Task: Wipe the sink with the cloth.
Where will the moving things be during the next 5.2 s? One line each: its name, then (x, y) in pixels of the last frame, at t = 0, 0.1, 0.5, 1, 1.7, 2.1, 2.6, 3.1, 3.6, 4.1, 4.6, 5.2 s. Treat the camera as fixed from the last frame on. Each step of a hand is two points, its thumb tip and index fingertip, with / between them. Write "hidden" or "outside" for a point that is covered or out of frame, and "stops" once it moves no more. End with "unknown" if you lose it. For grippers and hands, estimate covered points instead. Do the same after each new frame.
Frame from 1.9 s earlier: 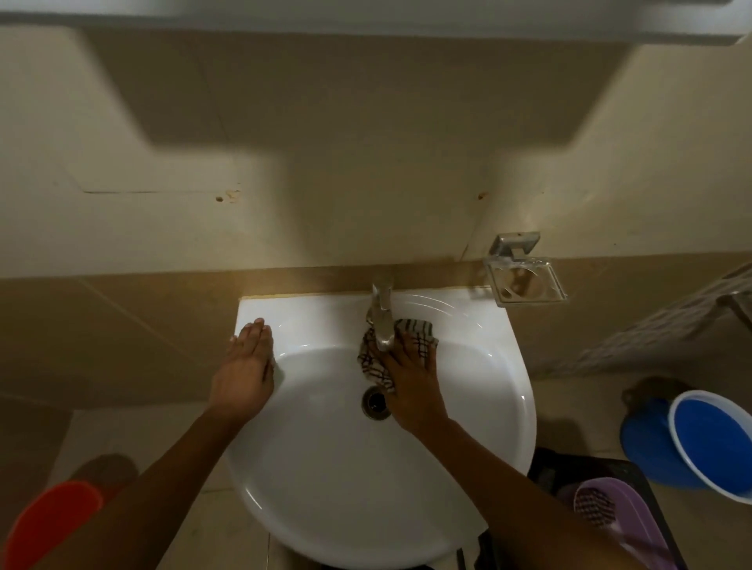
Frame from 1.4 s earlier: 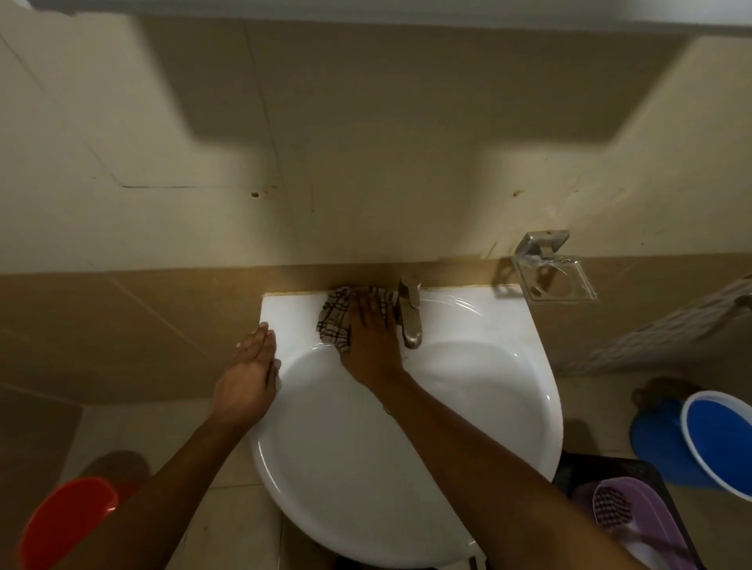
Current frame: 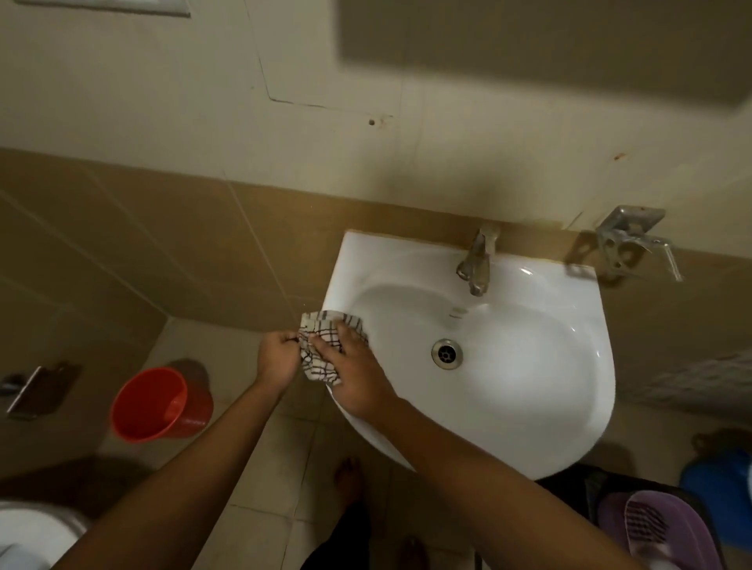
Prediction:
cream plaid cloth: (328, 344) (329, 369) (398, 466) (389, 453) (564, 451) (598, 365) (517, 300) (574, 351) (462, 419) (420, 422) (526, 365) (520, 377)
left hand: (296, 348)/(315, 346) (297, 366)/(315, 363) (336, 397)/(335, 377) (338, 412)/(338, 383) (332, 397)/(332, 372) (332, 394)/(335, 353) (336, 385)/(337, 340) (334, 354)/(336, 314) (341, 354)/(342, 309) (333, 352)/(333, 310) (341, 349)/(339, 309) (345, 347)/(342, 306)
right hand: (326, 375)/(313, 334) (335, 406)/(315, 359) (415, 508)/(383, 460) (374, 491)/(360, 433) (556, 481)/(538, 434) (594, 395)/(573, 353) (524, 328)/(504, 288) (567, 384)/(557, 344) (431, 423)/(444, 397) (416, 441)/(411, 411) (528, 390)/(509, 361) (503, 403)/(498, 366)

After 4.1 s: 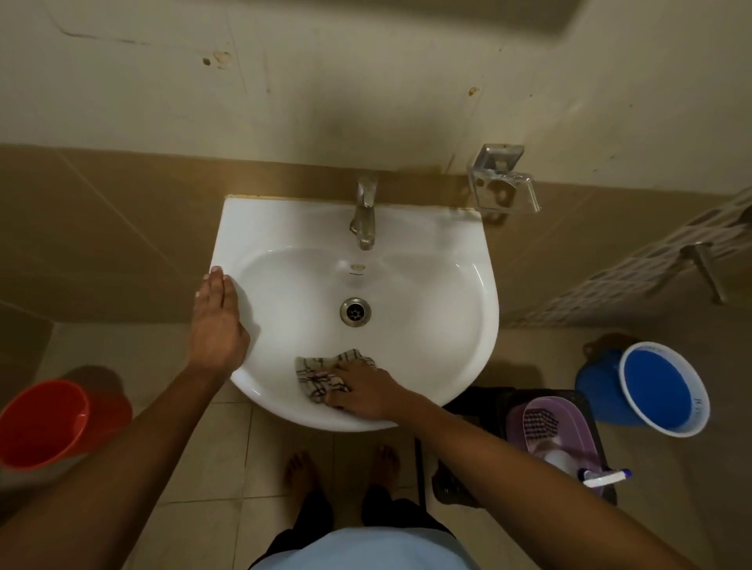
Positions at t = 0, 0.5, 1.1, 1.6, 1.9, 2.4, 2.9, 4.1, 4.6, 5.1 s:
cream plaid cloth: (330, 375) (427, 304) (423, 316) (354, 317) (372, 326) (280, 298) (280, 313) (315, 292) (419, 230) (326, 229)
right hand: (326, 394)/(322, 367) (430, 327)/(412, 304) (410, 343)/(404, 310) (336, 338)/(342, 307) (355, 345)/(370, 315) (251, 314)/(278, 289) (273, 336)/(279, 304) (326, 274)/(317, 277) (395, 250)/(395, 217) (308, 256)/(306, 225)

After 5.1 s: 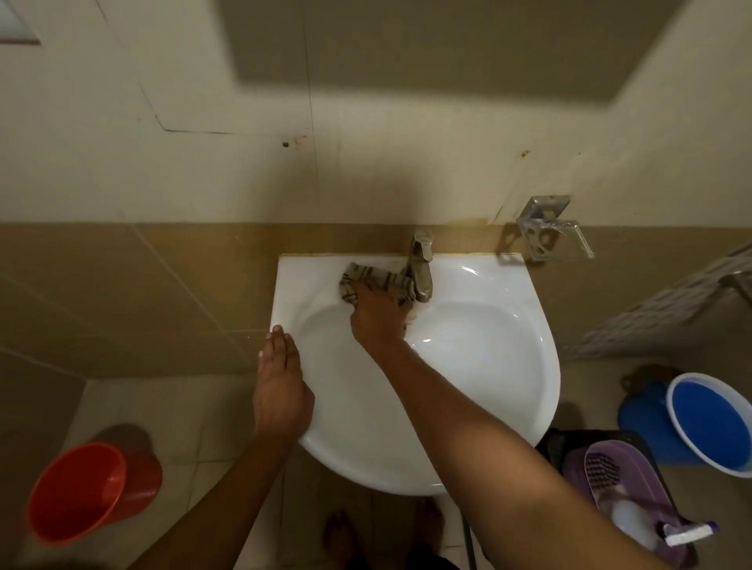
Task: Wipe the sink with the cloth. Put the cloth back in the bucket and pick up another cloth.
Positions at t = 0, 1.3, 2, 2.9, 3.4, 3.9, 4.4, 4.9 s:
cream plaid cloth: (375, 286) (584, 450) (675, 456) (656, 523) (640, 530) (642, 531) (624, 486) (591, 473)
dark purple and brown checkered cloth: (603, 471) (603, 471) (603, 471) (611, 474) (588, 472) (599, 479) (589, 436) (585, 444)
left hand: (289, 379)/(281, 336) (614, 451)/(606, 426) (713, 453)/(705, 476) (617, 479)/(609, 478) (601, 480)/(592, 462) (620, 491)/(613, 467) (616, 438)/(622, 432) (603, 442)/(619, 439)
right hand: (360, 313)/(355, 283) (627, 466)/(613, 433) (655, 484)/(651, 461) (670, 519)/(673, 523) (656, 530)/(663, 533) (660, 534)/(661, 531) (648, 498)/(650, 493) (608, 476)/(609, 472)

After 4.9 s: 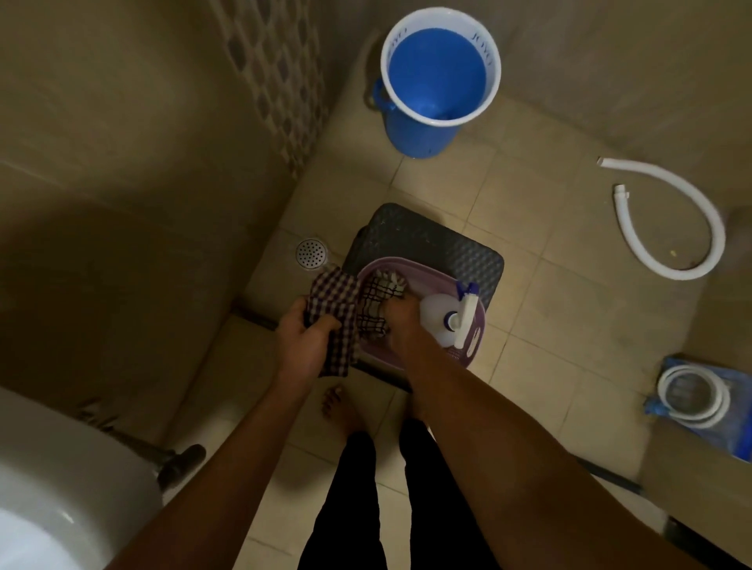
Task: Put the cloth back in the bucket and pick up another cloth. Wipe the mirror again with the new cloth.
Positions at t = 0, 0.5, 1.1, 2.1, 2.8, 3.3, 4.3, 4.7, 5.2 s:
dark purple and brown checkered cloth: (334, 317) (344, 321) (363, 329) outside hidden hidden hidden hidden hidden
left hand: (330, 321)/(332, 309) (340, 320)/(341, 313) (351, 323)/(362, 303) outside unknown
right hand: (383, 304)/(386, 287) (379, 308)/(384, 305) (378, 331)/(357, 327) outside unknown

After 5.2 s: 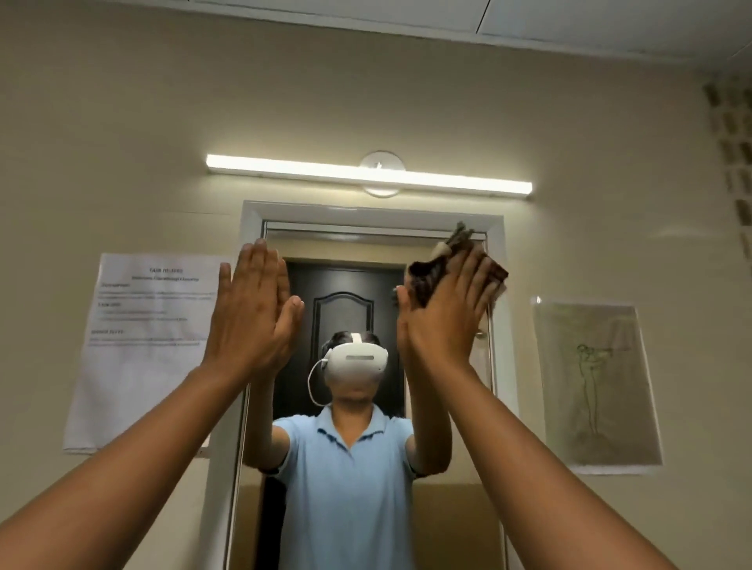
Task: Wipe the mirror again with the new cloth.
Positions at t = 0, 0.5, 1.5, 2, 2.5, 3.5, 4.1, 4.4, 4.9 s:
dark purple and brown checkered cloth: (455, 269) (340, 264) (296, 253) (331, 290) (455, 293) (275, 330) (397, 298) (459, 336) (366, 338)
left hand: (294, 298)/(268, 247) (271, 295)/(261, 251) (254, 302)/(248, 253) (248, 311)/(239, 255) (257, 318)/(249, 266) (236, 350)/(231, 301) (230, 372)/(233, 316) (244, 375)/(246, 318) (240, 386)/(242, 330)
right hand: (406, 282)/(472, 246) (319, 298)/(329, 243) (267, 284)/(279, 228) (321, 331)/(322, 272) (426, 314)/(455, 270) (254, 362)/(264, 306) (377, 328)/(392, 276) (434, 358)/(459, 312) (326, 366)/(353, 312)

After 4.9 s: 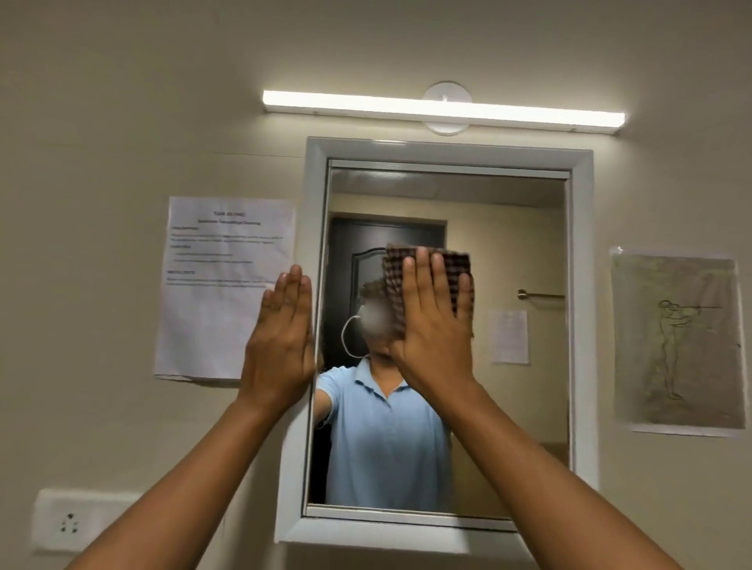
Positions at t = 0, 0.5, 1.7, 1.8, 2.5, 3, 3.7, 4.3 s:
dark purple and brown checkered cloth: (428, 288) (334, 368) (462, 392) (431, 375) (333, 407) (412, 382) (505, 432) (320, 469)
left hand: (302, 331)/(303, 276) (289, 355)/(283, 303) (292, 372)/(297, 318) (293, 375)/(296, 321) (283, 405)/(284, 351) (292, 418)/(285, 366) (303, 442)/(295, 382) (268, 497)/(276, 439)
right hand: (386, 314)/(413, 261) (309, 401)/(313, 341) (430, 417)/(457, 364) (399, 397)/(424, 342) (305, 436)/(314, 377) (396, 412)/(402, 354) (468, 455)/(506, 405) (296, 498)/(307, 435)

